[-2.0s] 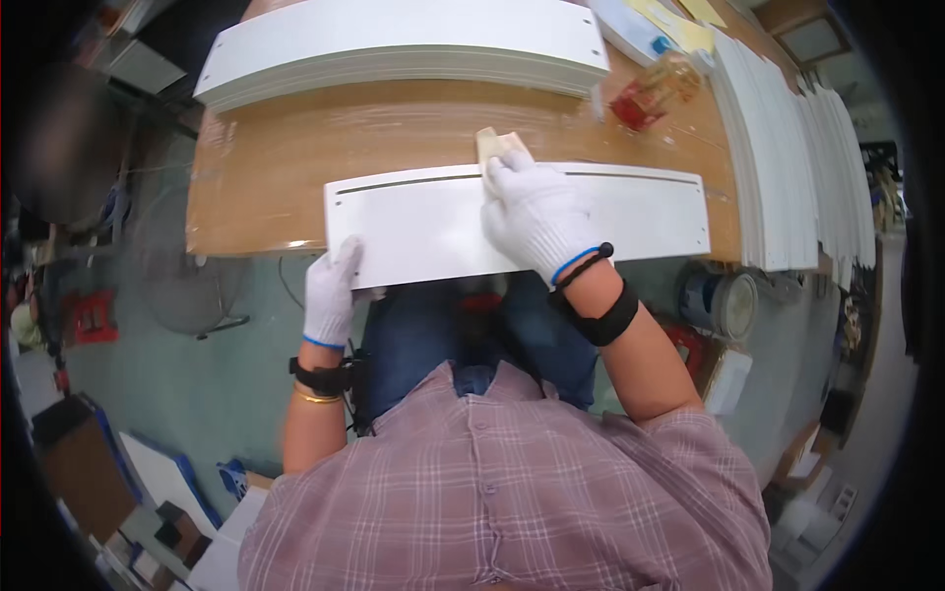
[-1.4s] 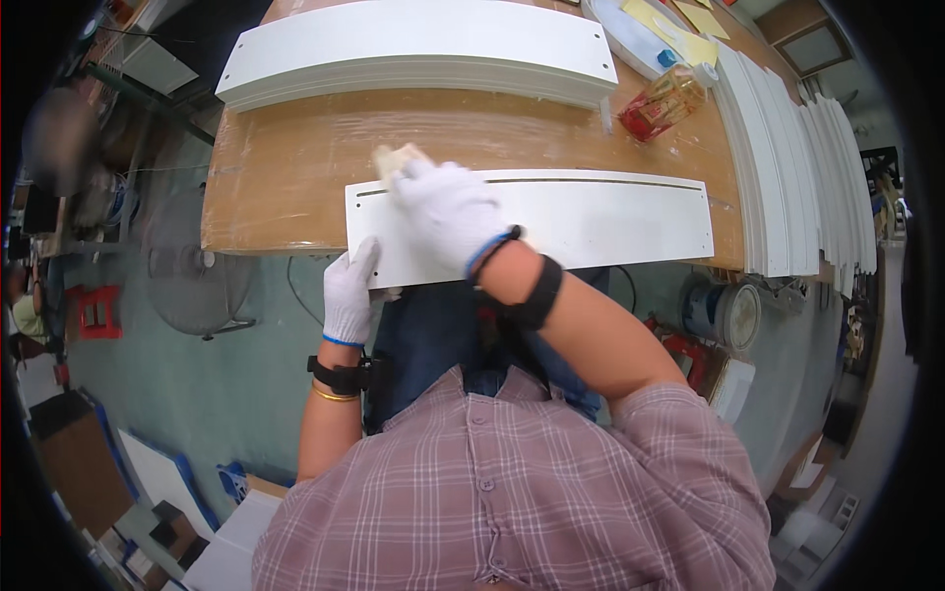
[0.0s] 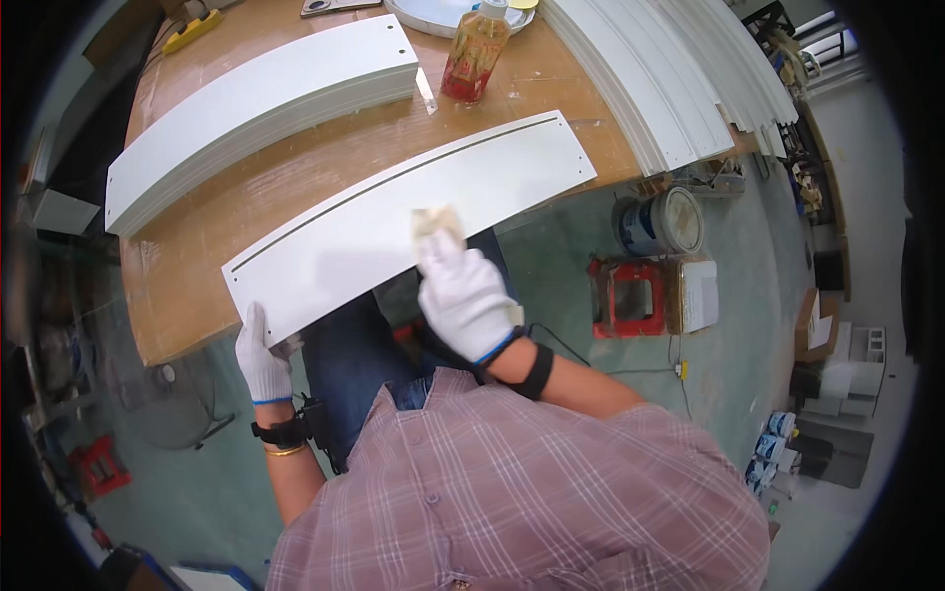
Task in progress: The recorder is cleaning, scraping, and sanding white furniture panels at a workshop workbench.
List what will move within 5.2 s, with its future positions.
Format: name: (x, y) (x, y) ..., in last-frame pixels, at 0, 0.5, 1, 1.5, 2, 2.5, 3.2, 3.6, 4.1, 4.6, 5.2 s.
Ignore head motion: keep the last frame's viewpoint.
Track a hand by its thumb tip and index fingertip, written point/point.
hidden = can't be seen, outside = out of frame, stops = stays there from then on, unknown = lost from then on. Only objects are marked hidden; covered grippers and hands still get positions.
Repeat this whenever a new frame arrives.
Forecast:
white panel with a long groove: (413, 214) (397, 221) (391, 217) (379, 229) (366, 238) (368, 215) (368, 220) (375, 224) (388, 220) (381, 221) (407, 209)
cream wiping cloth: (437, 226) (497, 198) (208, 371) (181, 301) (183, 292) (176, 295) (209, 309) (208, 376) (259, 336) (296, 380) (432, 207)
left hand: (252, 304)/(269, 303) (256, 303)/(271, 297) (237, 310)/(271, 286) (301, 318)/(301, 293) (305, 317)/(297, 291) (307, 316)/(299, 293) (236, 329)/(287, 286) (234, 337)/(284, 289) (235, 326)/(297, 289) (243, 309)/(301, 289) (275, 289)/(308, 296)
right hand: (448, 267)/(447, 238) (501, 248)/(493, 211) (290, 349)/(276, 339) (258, 264)/(243, 256) (265, 258)/(248, 260) (257, 265)/(248, 259) (290, 274)/(266, 267) (300, 336)/(274, 335) (341, 322)/(306, 314) (371, 352)/(337, 360) (464, 250)/(442, 222)

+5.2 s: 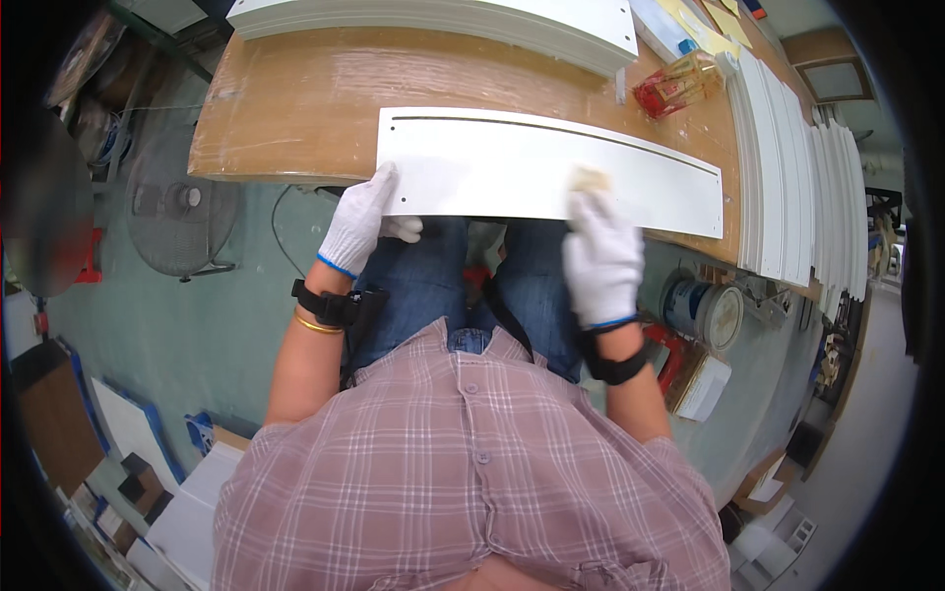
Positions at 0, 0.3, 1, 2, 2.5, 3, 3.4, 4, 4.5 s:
white panel with a long groove: (558, 170) (560, 172) (558, 171) (580, 175) (613, 185) (733, 243) (821, 246) (809, 212) (796, 184)
cream wiping cloth: (591, 183) (650, 211) (704, 155) (422, 35) stops
left hand: (387, 166)/(410, 192) (383, 164)/(406, 192) (380, 166)/(400, 199) (378, 180)/(397, 181) (349, 189)/(380, 202) (530, 45)/(549, 49) (614, 179)/(617, 182) (464, 134)/(480, 147) (453, 131)/(468, 142)
right hand: (586, 236)/(583, 201) (615, 243)/(628, 207) (692, 165)/(701, 153) (490, 170)/(497, 131) (707, 234)/(722, 234) (723, 364)/(716, 350) (747, 381)/(742, 369) (774, 304)/(769, 295) (775, 272)/(767, 262)

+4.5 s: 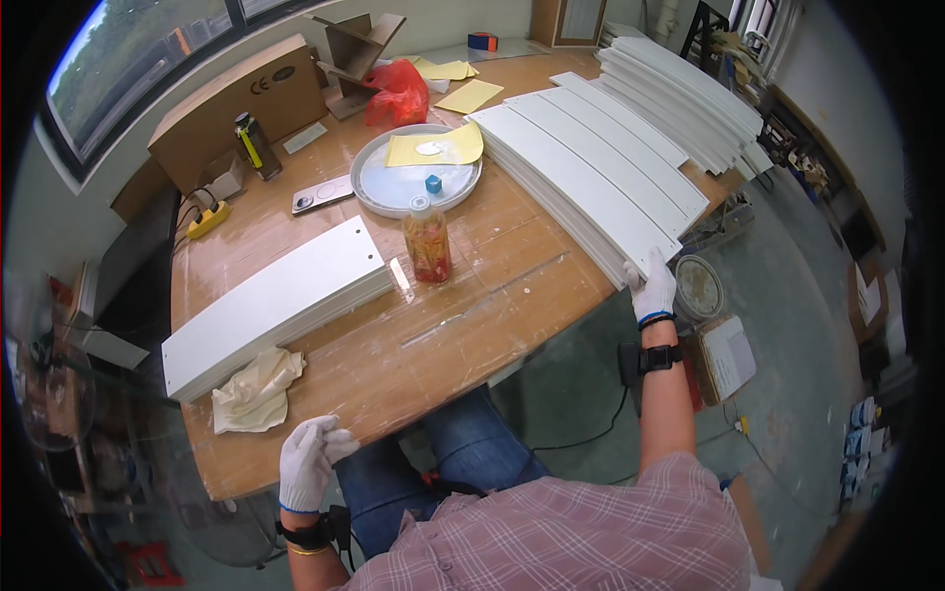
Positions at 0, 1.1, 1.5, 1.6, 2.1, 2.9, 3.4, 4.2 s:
white panel with a long groove: (586, 180) (539, 199) stops
cream wiping cloth: (257, 392) (257, 392) (263, 391) (273, 392) (320, 376) (276, 442) (387, 352) (489, 328)
plain white panel with corner holes: (267, 297) (267, 297) (267, 297) (267, 297) (267, 297) (267, 297) (267, 297) (283, 284)
left hand: (312, 426)/(331, 421) (269, 434)/(277, 424) (268, 404)/(243, 381) (279, 404)/(262, 385) (315, 375)/(307, 364) (309, 452)/(292, 443) (206, 398)/(201, 390) (182, 382)/(175, 379)
right hand: (656, 248)/(646, 247) (632, 247)/(646, 234) (411, 371)/(400, 355) (383, 404)/(371, 392) (384, 413)/(372, 405) (317, 436)/(300, 397) (412, 361)/(397, 340) (495, 337)/(489, 307)

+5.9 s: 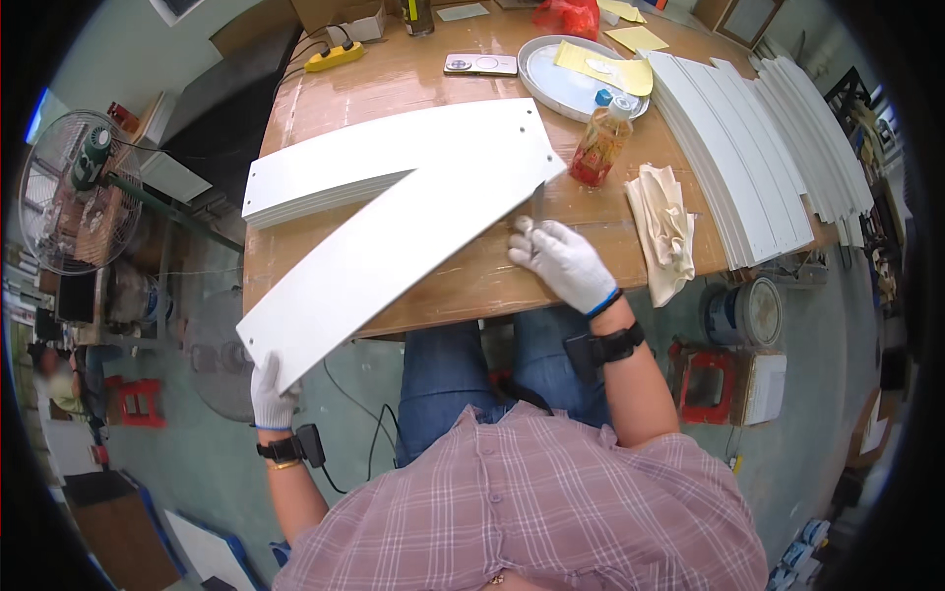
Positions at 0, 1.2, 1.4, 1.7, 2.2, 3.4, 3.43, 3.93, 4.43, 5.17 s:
plain white panel with corner holes: (406, 236) (450, 262) (450, 262) (451, 263) (449, 264) (434, 296) (433, 296) (422, 300) (428, 296) (415, 296)
flat metal scraper blade: (537, 204) (585, 225) (595, 264) (594, 256) (592, 266) (523, 228) (505, 236) (493, 234) (296, 307) (340, 301)
left hand: (269, 354)/(278, 347) (272, 295)/(278, 321) (270, 294)/(276, 320) (270, 296)/(276, 320) (270, 295)/(274, 320) (309, 355)/(325, 354) (309, 355)/(325, 354) (321, 357)/(330, 349) (332, 356)/(336, 351) (299, 365)/(325, 353)
right hand: (539, 232)/(525, 231) (606, 232)/(601, 223) (616, 268)/(609, 257) (617, 264)/(609, 253) (616, 272)/(609, 261) (519, 254)/(520, 240) (512, 255)/(510, 239) (489, 260)/(482, 238) (312, 314)/(305, 301) (359, 339)/(334, 323)

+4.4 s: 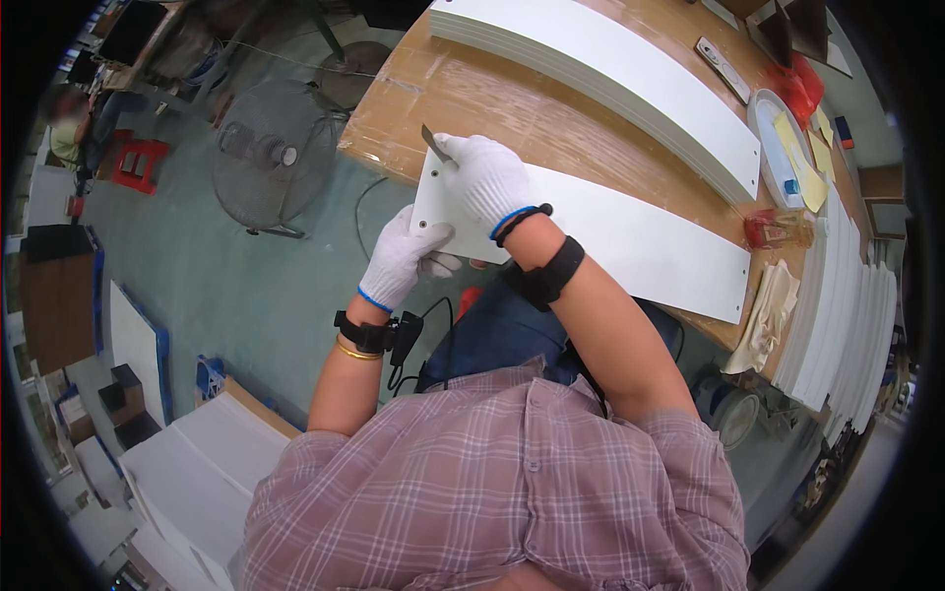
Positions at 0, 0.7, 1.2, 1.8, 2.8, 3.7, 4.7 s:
plain white panel with corner holes: (605, 236) (599, 227) (604, 221) (594, 219) (587, 213) (586, 215) (587, 221)
flat metal scraper blade: (434, 143) (510, 173) (459, 132) (449, 162) (444, 204) (429, 239) (651, 207)
left hand: (444, 223)/(443, 217) (390, 208)/(425, 211) (416, 219)/(436, 207) (414, 220)/(437, 206) (362, 215)/(440, 205) (399, 201)/(431, 201) (388, 212)/(417, 211)
right hand: (450, 163)/(444, 143) (499, 227)/(477, 191) (479, 151)/(464, 130) (475, 177)/(455, 154) (477, 227)/(442, 197) (455, 280)/(436, 250) (635, 225)/(651, 193)

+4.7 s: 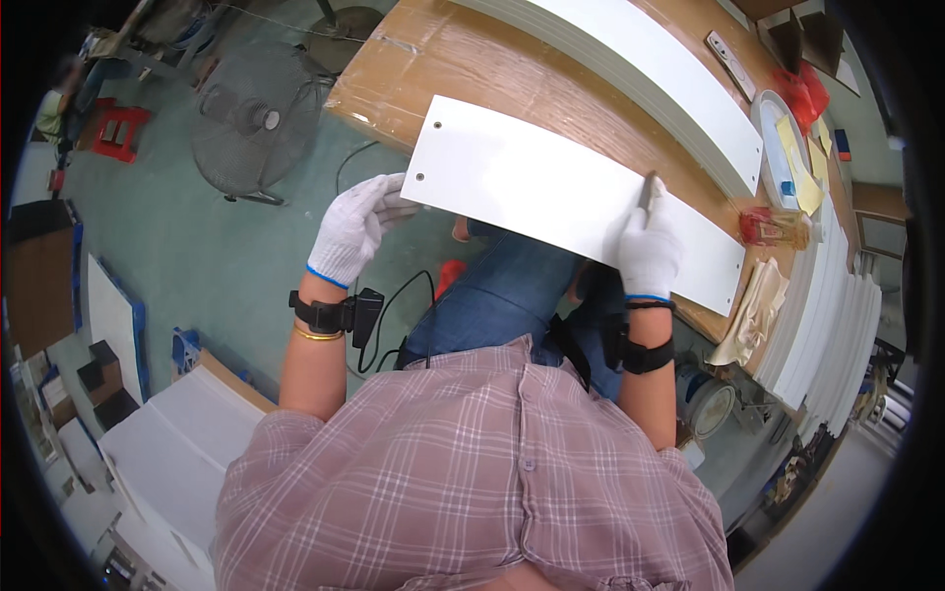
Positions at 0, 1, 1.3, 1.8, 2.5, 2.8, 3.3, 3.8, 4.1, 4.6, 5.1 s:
cream wiping cloth: (754, 312) (754, 312) (754, 312) (754, 312) (751, 289) (734, 294) (686, 276) (724, 275) (643, 228) (485, 172) (658, 294)
plain white panel with corner holes: (583, 199) (590, 210) (586, 208) (584, 207) (585, 211) (578, 214) (577, 216) (576, 212) (578, 214) (594, 216) (593, 209)
flat metal scraper blade: (648, 191) (682, 211) (691, 217) (620, 211) (727, 213) stops
left hand: (372, 178)/(403, 179) (369, 157)/(402, 166) (354, 167)/(388, 177) (358, 165)/(381, 169) (372, 154)/(389, 150) (370, 164)/(387, 158) (372, 161)/(388, 152) (379, 168)/(396, 158) (379, 163)/(414, 155) (342, 169)/(404, 148) (411, 155)/(423, 152)
right hand: (631, 207)/(650, 177) (540, 275)/(513, 245) (671, 239)/(689, 208) (637, 251)/(638, 224) (753, 288)/(771, 280) (739, 279)/(750, 264) (629, 255)/(650, 227) (688, 258)/(708, 234) (572, 205)/(612, 169) (406, 224)/(383, 190) (659, 302)/(650, 293)

